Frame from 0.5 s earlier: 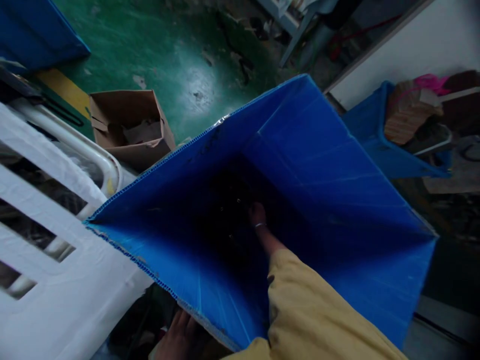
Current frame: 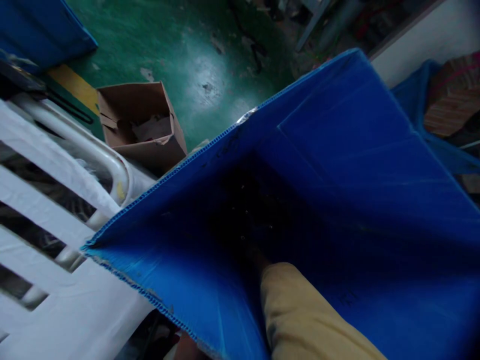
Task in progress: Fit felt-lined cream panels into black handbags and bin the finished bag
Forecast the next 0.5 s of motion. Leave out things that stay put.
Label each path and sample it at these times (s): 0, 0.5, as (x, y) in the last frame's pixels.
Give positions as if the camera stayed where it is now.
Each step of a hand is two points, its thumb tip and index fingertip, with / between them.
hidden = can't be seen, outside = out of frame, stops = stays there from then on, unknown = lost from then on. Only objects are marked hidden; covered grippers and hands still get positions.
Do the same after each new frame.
black handbag with gold clasp: (252, 231) (258, 263)

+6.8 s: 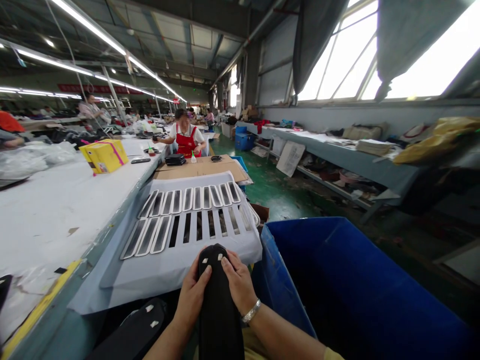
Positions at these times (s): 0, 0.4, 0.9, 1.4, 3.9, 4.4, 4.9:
black handbag with wrapped metal feet: (219, 303) (215, 305) (213, 306) (208, 301) hidden hidden hidden
black handbag with wrapped metal feet: (131, 335) (131, 335) (131, 335) (131, 335) (131, 335) (131, 335) outside
left hand: (209, 265)/(205, 250) (206, 261)/(206, 251) (203, 262)/(204, 249) (192, 257)/(197, 246) (194, 352)/(186, 297) (154, 334)/(148, 307) (147, 338)/(152, 321)
right hand: (223, 257)/(217, 250) (221, 256)/(217, 249) (220, 257)/(217, 248) (213, 256)/(208, 252) unknown

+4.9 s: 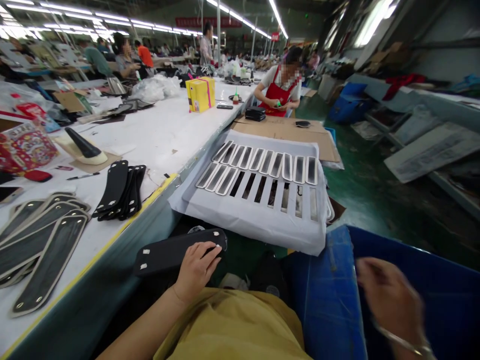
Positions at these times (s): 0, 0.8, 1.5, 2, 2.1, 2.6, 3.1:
black handbag with wrapped metal feet: (179, 258) (179, 253) (175, 255) (159, 258) (164, 258) (175, 253) (176, 254)
left hand: (216, 257)/(221, 248) (214, 257)/(223, 248) (219, 262)/(221, 248) (193, 265)/(193, 243) (142, 256)/(141, 242) (139, 256)/(142, 252) (139, 253)/(141, 252)

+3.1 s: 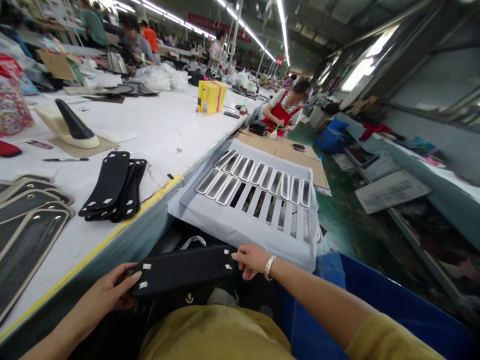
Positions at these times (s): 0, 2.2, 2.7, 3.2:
black handbag with wrapped metal feet: (186, 274) (212, 260) (215, 259) (181, 273)
right hand: (233, 254)/(238, 261) (236, 272)/(240, 278) (238, 268)/(241, 274) unknown

